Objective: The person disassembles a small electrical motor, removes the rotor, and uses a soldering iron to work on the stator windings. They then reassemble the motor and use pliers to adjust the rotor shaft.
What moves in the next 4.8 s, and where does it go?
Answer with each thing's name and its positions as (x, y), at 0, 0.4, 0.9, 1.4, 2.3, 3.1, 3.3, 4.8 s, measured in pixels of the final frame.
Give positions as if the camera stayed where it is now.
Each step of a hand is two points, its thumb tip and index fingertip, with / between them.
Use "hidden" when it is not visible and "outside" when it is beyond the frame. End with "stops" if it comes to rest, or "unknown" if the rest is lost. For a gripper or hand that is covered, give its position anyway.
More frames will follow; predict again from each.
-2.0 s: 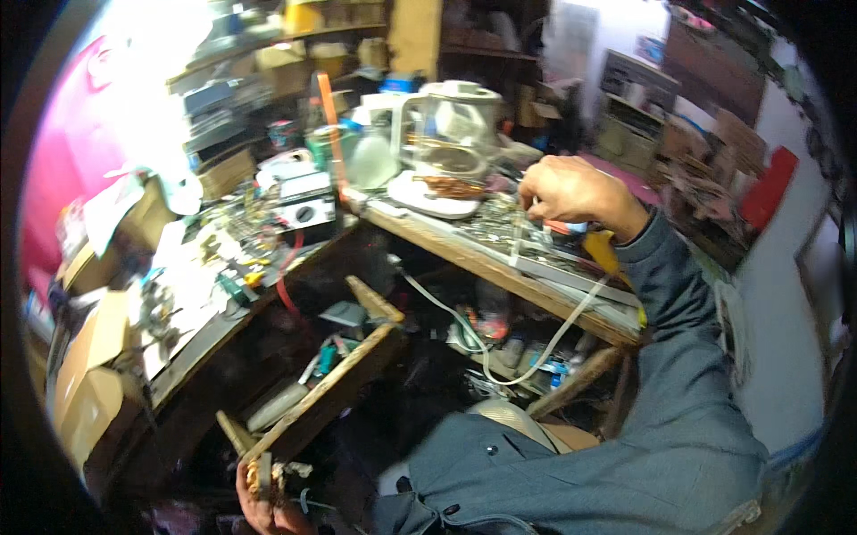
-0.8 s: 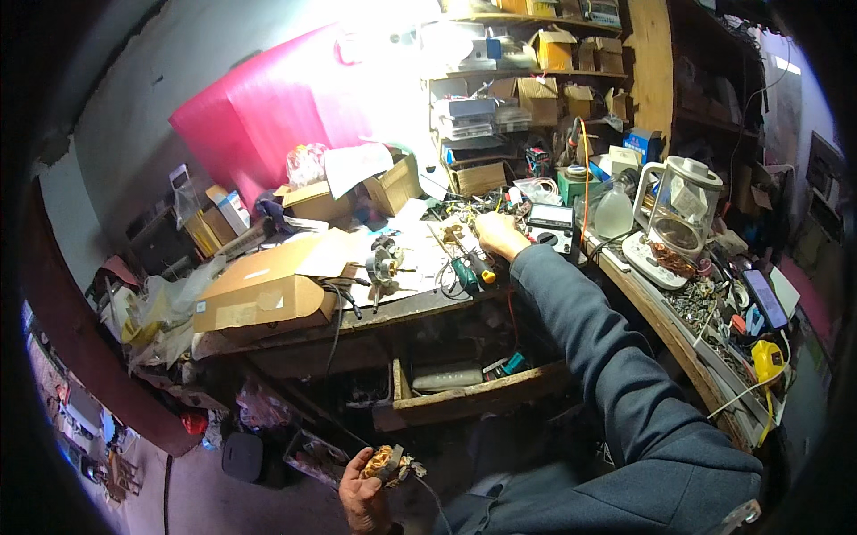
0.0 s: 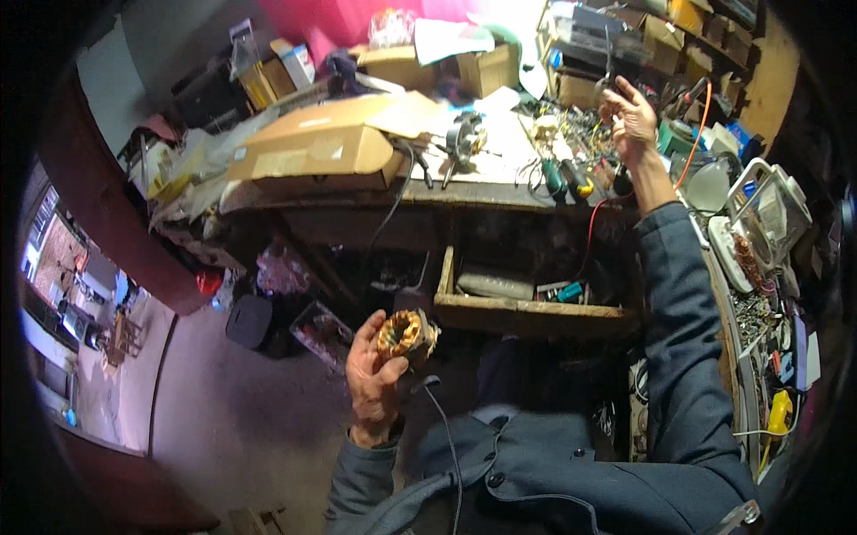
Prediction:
copper-wound motor stator: (406, 334) (427, 335) (412, 346) (404, 343) (426, 352) (432, 358) (430, 360) (431, 366)
large dark metal scissors: (611, 78) (555, 291) (540, 353) (528, 366) (512, 361) (483, 370) (481, 373) (480, 381)
left hand: (402, 363)/(382, 312) (437, 363)/(395, 307) (407, 370)/(390, 324) (421, 368)/(366, 324) (437, 381)/(387, 326) (441, 387)/(394, 329) (439, 387)/(394, 331) (438, 392)/(398, 335)
right hand: (608, 89)/(615, 77) (541, 327)/(537, 286) (558, 378)/(517, 347) (540, 396)/(514, 364) (493, 365)/(496, 358) (480, 376)/(496, 370) (476, 378)/(493, 372) (476, 382)/(497, 380)

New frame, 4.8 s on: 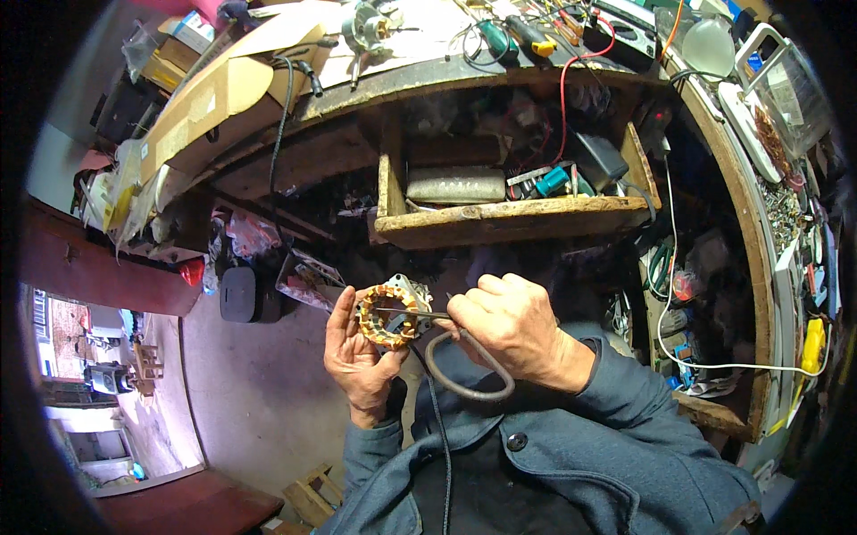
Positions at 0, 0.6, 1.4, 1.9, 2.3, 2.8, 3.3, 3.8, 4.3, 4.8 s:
copper-wound motor stator: (391, 314) (387, 316) (392, 307) (394, 306) (396, 305) (396, 305) (397, 305) (397, 301) (396, 295) (398, 292)
large dark metal scissors: (449, 326) (441, 334) (443, 338) (445, 332) (445, 327) (445, 329) (447, 328) (447, 322) (450, 317) (455, 310)
left hand: (405, 345)/(345, 286) (403, 346)/(353, 288) (402, 339)/(352, 284) (410, 339)/(356, 286) (409, 337)/(357, 285) (408, 334)/(357, 285) (411, 335)/(360, 285) (412, 333)/(363, 282) (413, 325)/(358, 277) (412, 326)/(360, 276)
right hand: (444, 328)/(470, 322) (441, 337)/(464, 329) (446, 341)/(473, 336) (445, 332)/(471, 330) (447, 330)/(471, 328) (447, 331)/(469, 329) (446, 328)/(470, 325) (448, 324)/(470, 322) (458, 319)/(471, 314) (462, 317)/(470, 310)

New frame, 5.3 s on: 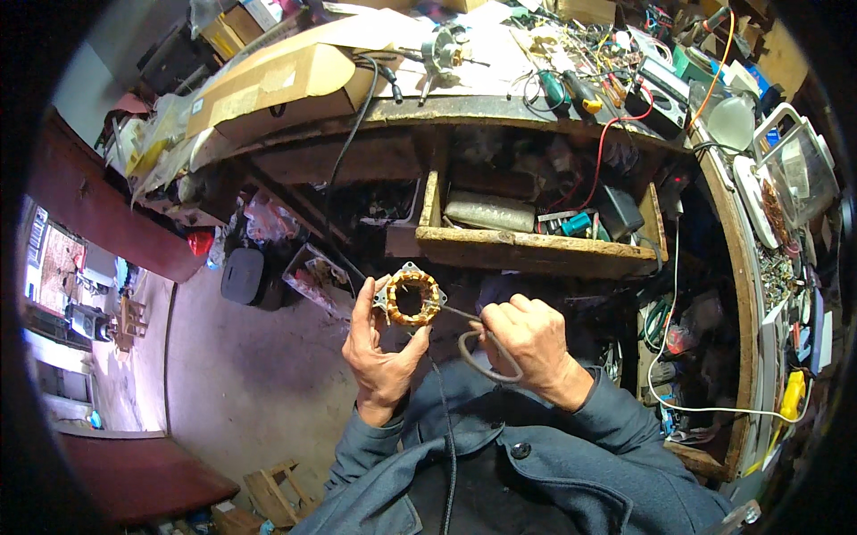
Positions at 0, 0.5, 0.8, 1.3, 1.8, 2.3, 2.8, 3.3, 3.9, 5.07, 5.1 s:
copper-wound motor stator: (411, 297) (413, 300) (417, 304) (417, 305) (415, 304) (413, 300) (418, 299) (425, 304) (422, 305) (395, 288) (392, 284)
large dark metal scissors: (479, 325) (477, 329) (478, 329) (477, 328) (477, 328) (479, 322) (478, 321) (471, 326) (464, 331) (503, 312) (515, 297)
left hand: (425, 325)/(370, 276) (419, 329)/(375, 283) (424, 330)/(391, 288) (423, 331)/(394, 290) (423, 329)/(386, 285) (421, 326)/(379, 279) (424, 327)/(382, 278) (430, 335)/(394, 282) (425, 337)/(399, 283) (411, 319)/(351, 265) (409, 314)/(344, 260)
right hand: (481, 329)/(495, 328) (477, 333)/(497, 331) (484, 331)/(501, 332) (482, 332)/(499, 328) (483, 333)/(499, 329) (486, 328)/(502, 326) (488, 330)/(500, 322) (476, 332)/(492, 328) (475, 334)/(489, 331) (494, 329)/(504, 311) (501, 323)/(508, 303)

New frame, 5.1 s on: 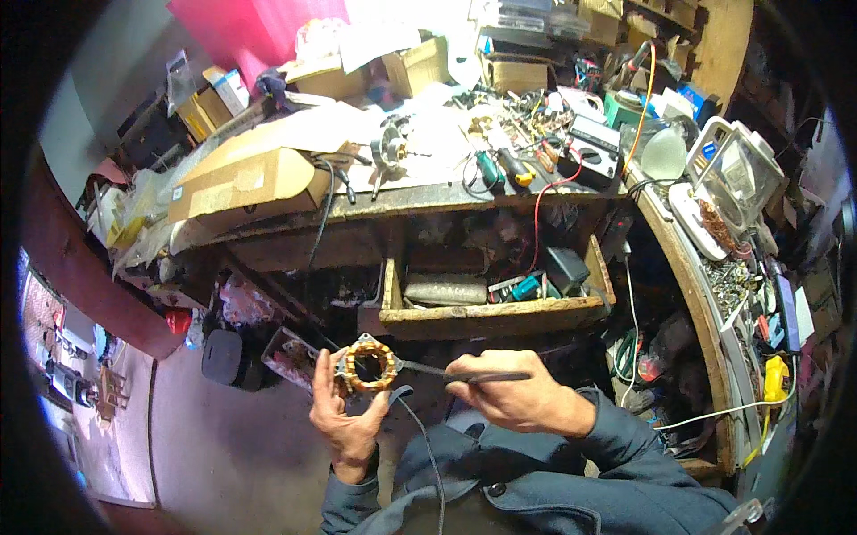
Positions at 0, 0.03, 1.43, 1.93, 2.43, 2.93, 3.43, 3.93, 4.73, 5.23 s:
copper-wound motor stator: (367, 365) (364, 362) (427, 247) (418, 248) (436, 247) (483, 263) (474, 273) (472, 271) (480, 270) (469, 242)
metal motor end housing with rotor and shaft: (388, 147) (388, 147) (388, 147) (388, 147) (388, 147) (388, 147) (383, 157) (383, 156) (407, 271) (375, 334)
small yellowish rotor shaft fitting: hidden hidden hidden hidden hidden hidden hidden (390, 155) (409, 266) (381, 330)
left hand: (385, 391)/(326, 348) (382, 387)/(320, 343) (435, 264)/(391, 236) (399, 260)/(404, 232) (414, 268)/(428, 234) (410, 202)/(377, 175) (375, 153)/(369, 149) (369, 150)/(369, 153) (372, 283)/(404, 262) (348, 351)/(373, 324)
right hand: (456, 391)/(463, 375) (461, 385)/(464, 368) (523, 112)/(516, 93) (441, 265)/(444, 229) (425, 271)/(442, 238) (475, 280)/(483, 256) (463, 293)/(475, 265) (460, 292)/(474, 263) (469, 287)/(484, 264) (458, 263)/(475, 227)

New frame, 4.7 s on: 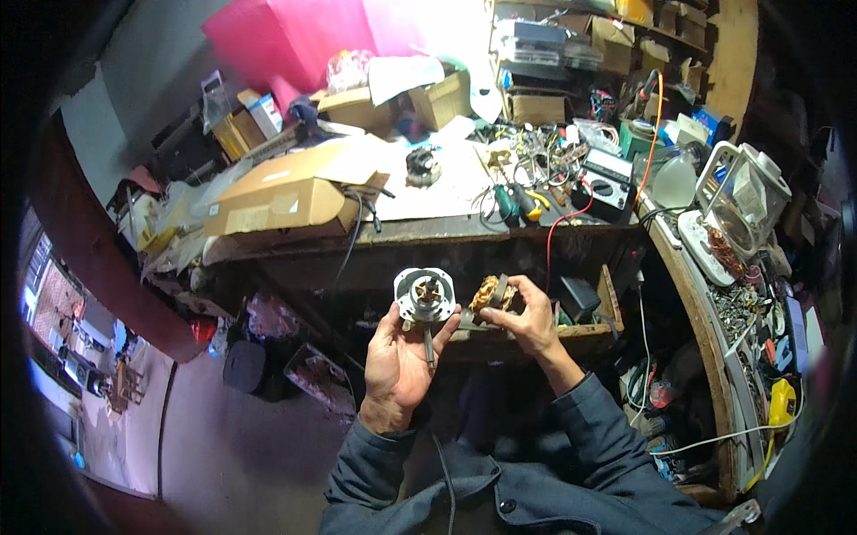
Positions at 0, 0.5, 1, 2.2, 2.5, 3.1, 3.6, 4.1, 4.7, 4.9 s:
copper-wound motor stator: (494, 296) (484, 269) (449, 189) stops
metal motor end housing with rotor and shaft: (424, 294) (393, 349) (381, 364) (417, 368) (423, 369) (424, 374) (430, 375) (428, 377) stops
small yellowish rotor shaft fitting: (427, 290) (399, 347) (395, 360) (437, 370) (439, 373) (443, 371) (446, 370) (445, 374) stops
left hand: (393, 303)/(423, 286) (367, 364)/(392, 341) (367, 380)/(373, 360) (432, 404)/(399, 357) (434, 407)/(403, 358) (433, 409)/(406, 359) (427, 401)/(409, 358) (430, 409)/(408, 362) (438, 397)/(410, 360) (434, 395)/(411, 362)
right hand: (483, 311)/(499, 290) (473, 289)/(491, 256) (436, 196)/(458, 166) (442, 389)/(444, 358) (444, 389)/(447, 362) (454, 388)/(447, 368) (456, 380)/(453, 356) (453, 384)/(453, 366) stops

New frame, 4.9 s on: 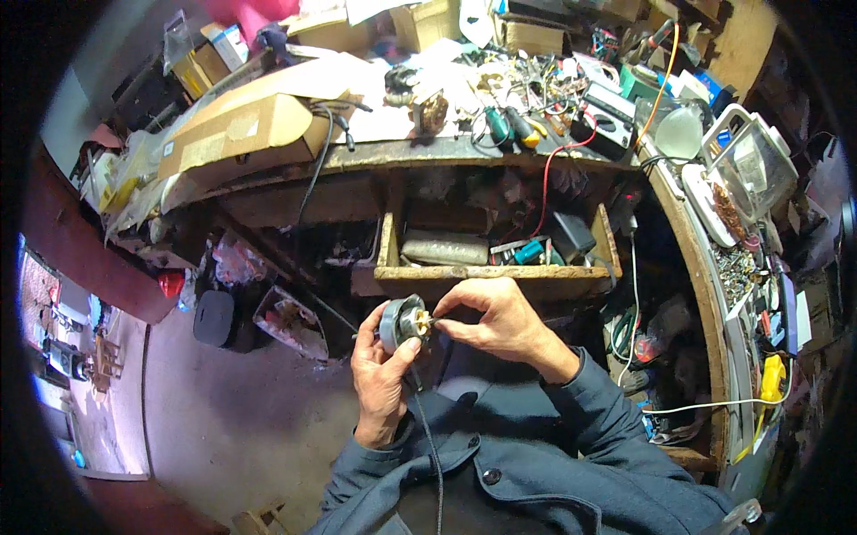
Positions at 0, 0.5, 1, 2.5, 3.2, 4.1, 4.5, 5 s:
metal motor end housing with rotor and shaft: (406, 325) (386, 321) (386, 317) (395, 318) (387, 318) (393, 314) (397, 319) (385, 319)
small yellowish rotor shaft fitting: (422, 322) (397, 315) (398, 310) (411, 313) (399, 313) (413, 311) (417, 316) (439, 303)
left hand: (416, 342)/(388, 304) (389, 332)/(371, 300) (387, 328)/(374, 294) (403, 330)/(380, 294) (391, 330)/(372, 295) (405, 329)/(383, 292) (411, 333)/(386, 293) (395, 330)/(372, 294)
right hand: (442, 327)/(442, 312) (454, 217)/(457, 207) (421, 195)/(424, 186) (434, 317)/(429, 300) (460, 149)/(459, 142) (424, 318)/(418, 303) (429, 323)/(420, 300) (450, 311)/(440, 288)

